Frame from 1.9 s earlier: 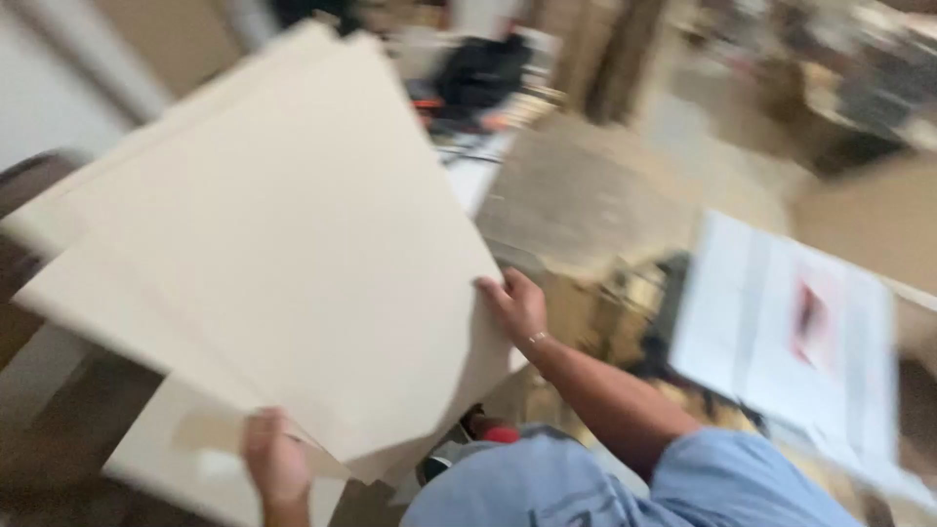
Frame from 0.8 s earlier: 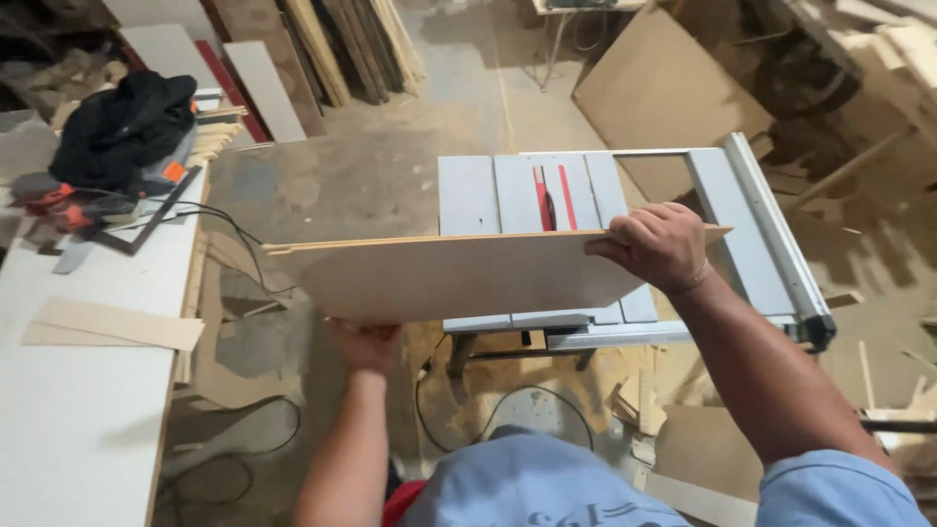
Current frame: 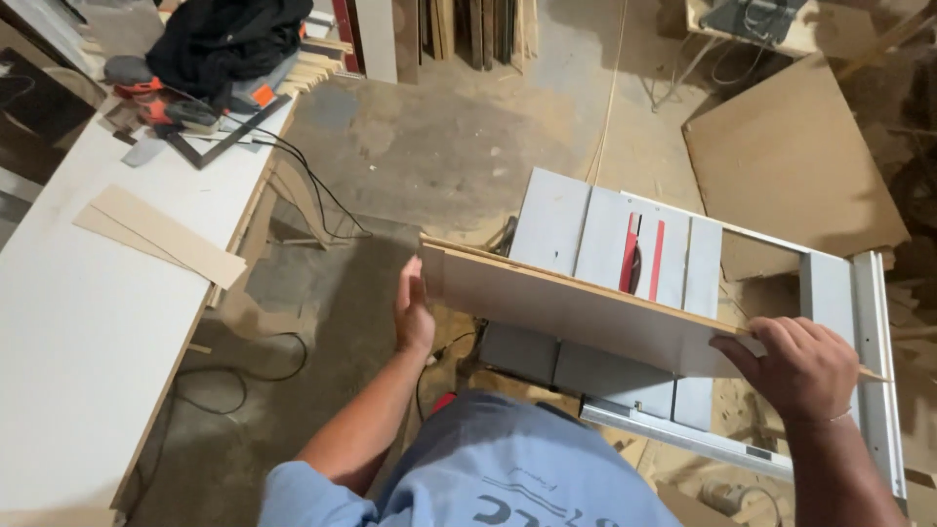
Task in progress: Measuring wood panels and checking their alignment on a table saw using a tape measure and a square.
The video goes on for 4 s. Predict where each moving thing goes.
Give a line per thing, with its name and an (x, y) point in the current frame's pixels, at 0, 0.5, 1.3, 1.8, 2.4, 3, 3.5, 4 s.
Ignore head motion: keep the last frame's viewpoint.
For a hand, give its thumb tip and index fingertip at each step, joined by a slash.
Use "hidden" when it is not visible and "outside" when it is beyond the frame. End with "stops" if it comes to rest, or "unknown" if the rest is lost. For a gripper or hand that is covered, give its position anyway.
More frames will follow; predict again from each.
stack of beige wood panels: (600, 310) (595, 315) (652, 334) (632, 329) (598, 311) (604, 288) (577, 302) (630, 312)
left hand: (412, 280)/(415, 256) (435, 282)/(435, 249) (453, 264)/(441, 250) (454, 237)/(455, 253) (445, 280)/(439, 259) (452, 329)/(444, 317) (417, 258)/(421, 241) (459, 239)/(459, 235)
right hand: (710, 338)/(756, 340) (805, 356)/(815, 332) (875, 367)/(862, 356) (839, 368)/(849, 347) (816, 375)/(828, 384) unknown

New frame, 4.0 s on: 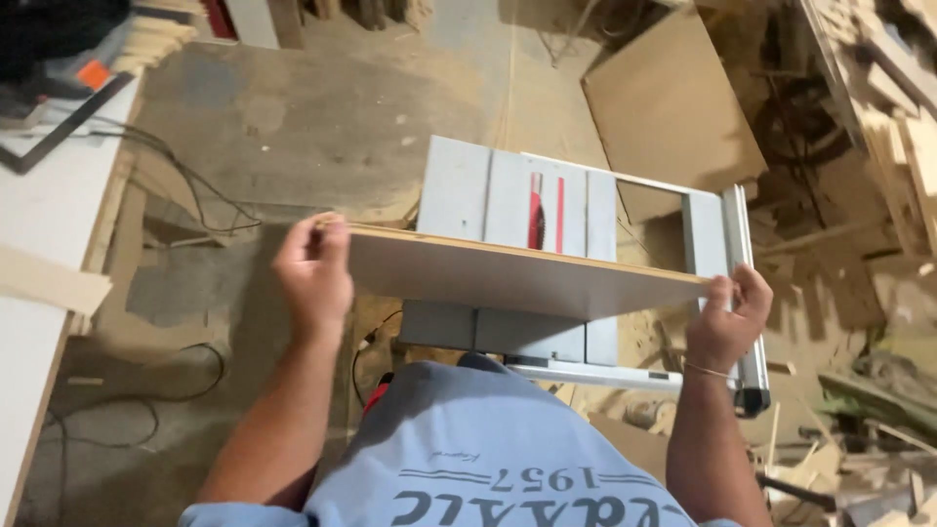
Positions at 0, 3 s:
left hand: (336, 223)/(338, 219) (368, 223)/(359, 211)
right hand: (722, 279)/(732, 269) (608, 333)/(604, 306)

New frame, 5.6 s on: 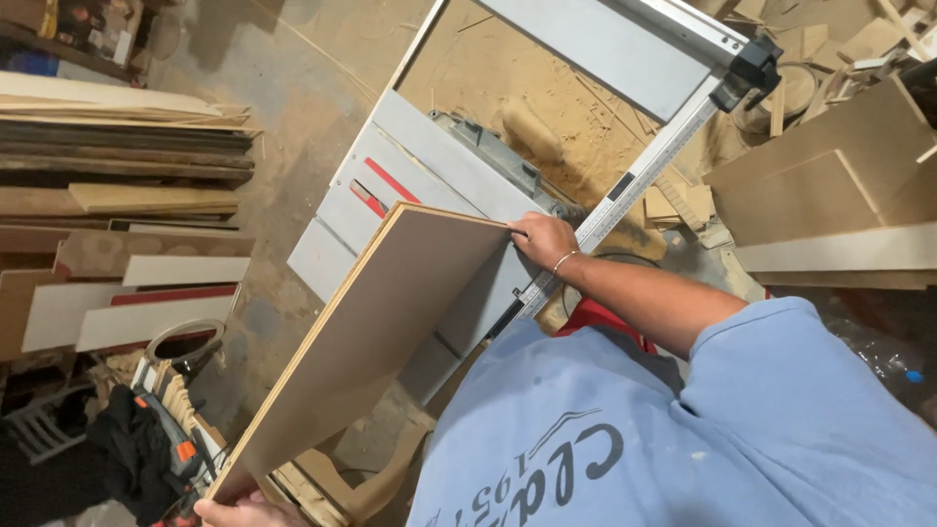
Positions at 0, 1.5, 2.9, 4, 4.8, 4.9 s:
stack of beige wood panels: (373, 329) (285, 455) (186, 434) (324, 403) (332, 407) (337, 395)
left hand: (199, 509)/(207, 486) (220, 524)/(212, 517) outside/(249, 524) (240, 517)/(209, 506) (247, 499)/(241, 486) (254, 492)/(245, 480)
right hand: (514, 234)/(505, 227) (252, 415)/(253, 393) (196, 382)/(172, 284) (426, 277)/(431, 231) (434, 259)/(441, 234) (456, 245)/(457, 234)

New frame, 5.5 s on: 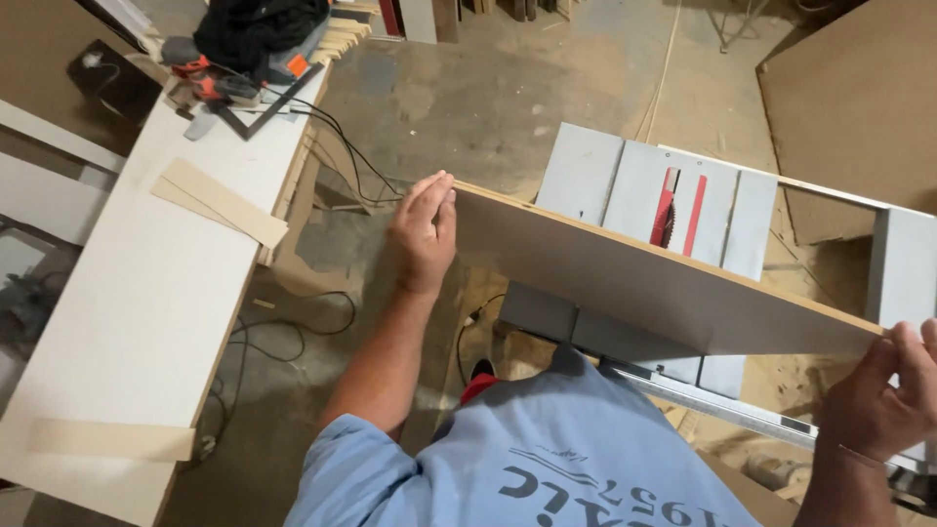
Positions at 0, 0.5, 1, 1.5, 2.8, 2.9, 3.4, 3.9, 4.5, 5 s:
stack of beige wood panels: (637, 281) (629, 274) (626, 274) (591, 270) (612, 302) (610, 302) (595, 296) (595, 279) (686, 309) (717, 333)
left hand: (446, 193)/(447, 177) (444, 195)/(436, 174) (449, 229)/(451, 222) (459, 247)/(455, 235) (489, 294)/(491, 281) (487, 294)/(490, 280) (480, 302)/(482, 266) (556, 276)/(553, 241) (617, 254)/(614, 254) (583, 273)/(579, 245)
right hand: (895, 332)/(902, 324) (888, 335)/(903, 328) (824, 357)/(806, 361) (752, 313)/(782, 267) (766, 345)/(790, 337) (766, 345)/(786, 334) (748, 344)/(759, 331) (728, 331)/(748, 326) (800, 349)/(836, 315) (875, 394)/(875, 370)

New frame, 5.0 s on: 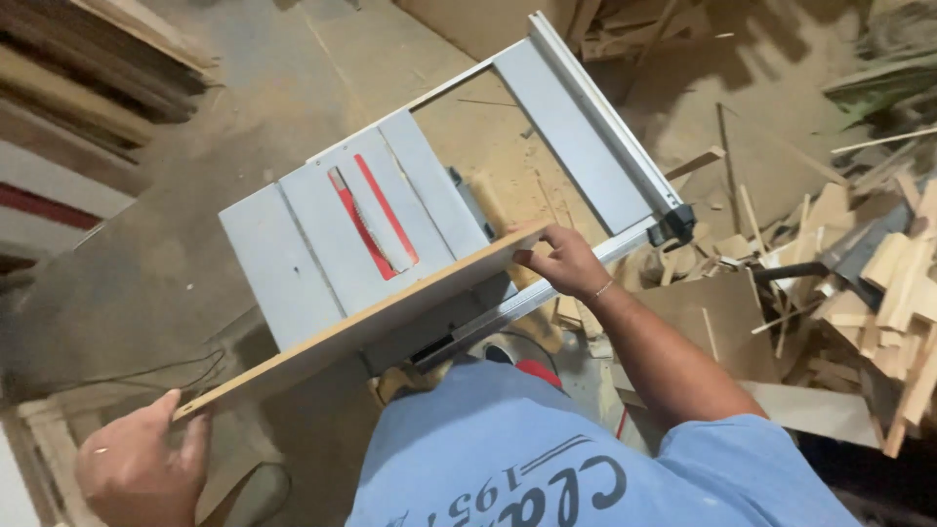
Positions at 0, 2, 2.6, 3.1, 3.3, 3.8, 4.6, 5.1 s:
stack of beige wood panels: (373, 325) hidden (387, 327) (406, 336) (411, 346) (380, 346) (380, 346) (393, 335)
yellow and black tape measure: hidden outside (922, 392) (682, 367) (598, 359) (308, 467) (495, 445) (535, 424)
right hand: (515, 256)/(510, 233) outside unknown

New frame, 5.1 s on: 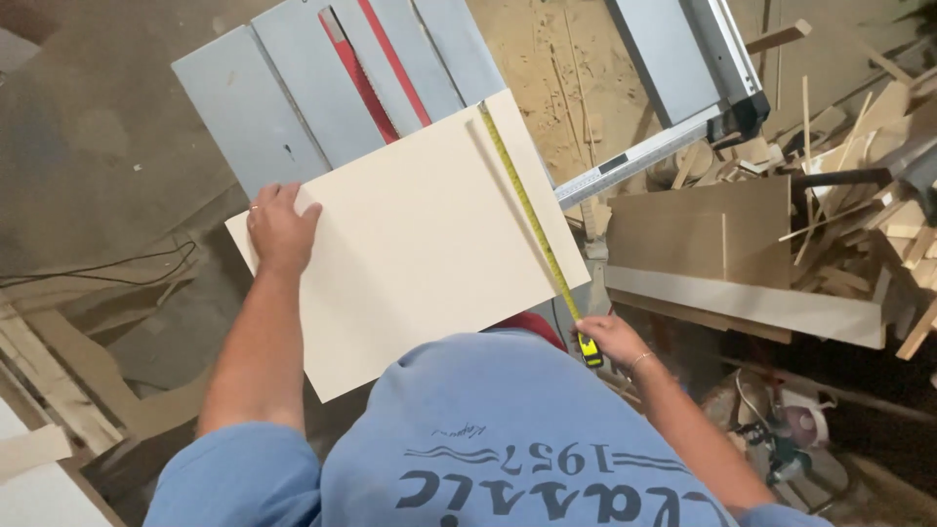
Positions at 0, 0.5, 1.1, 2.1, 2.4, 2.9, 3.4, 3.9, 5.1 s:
stack of beige wood panels: (410, 242) (414, 245) (415, 252) (422, 237) (423, 233) (429, 232) (430, 230) (430, 237) (453, 245)
yellow and black tape measure: (589, 348) (589, 345) (591, 345) (607, 324) (607, 323) (608, 322) (606, 321) (608, 298) (607, 328)
left hand: (318, 207)/(299, 188) (321, 223)/(305, 211) (320, 201)/(311, 203) (312, 196)/(312, 213) (311, 195)/(308, 211) (313, 196)/(309, 212) (315, 196)/(313, 210) (338, 191)/(328, 186) (380, 399)/(379, 398)
right hand: (570, 328)/(571, 331) (571, 320)/(572, 323) (571, 316)/(573, 320) (590, 297)/(587, 303) (592, 296)/(592, 313) (594, 295)/(590, 305) (594, 297)/(599, 315) (619, 270)/(613, 273) (580, 301)/(584, 300)

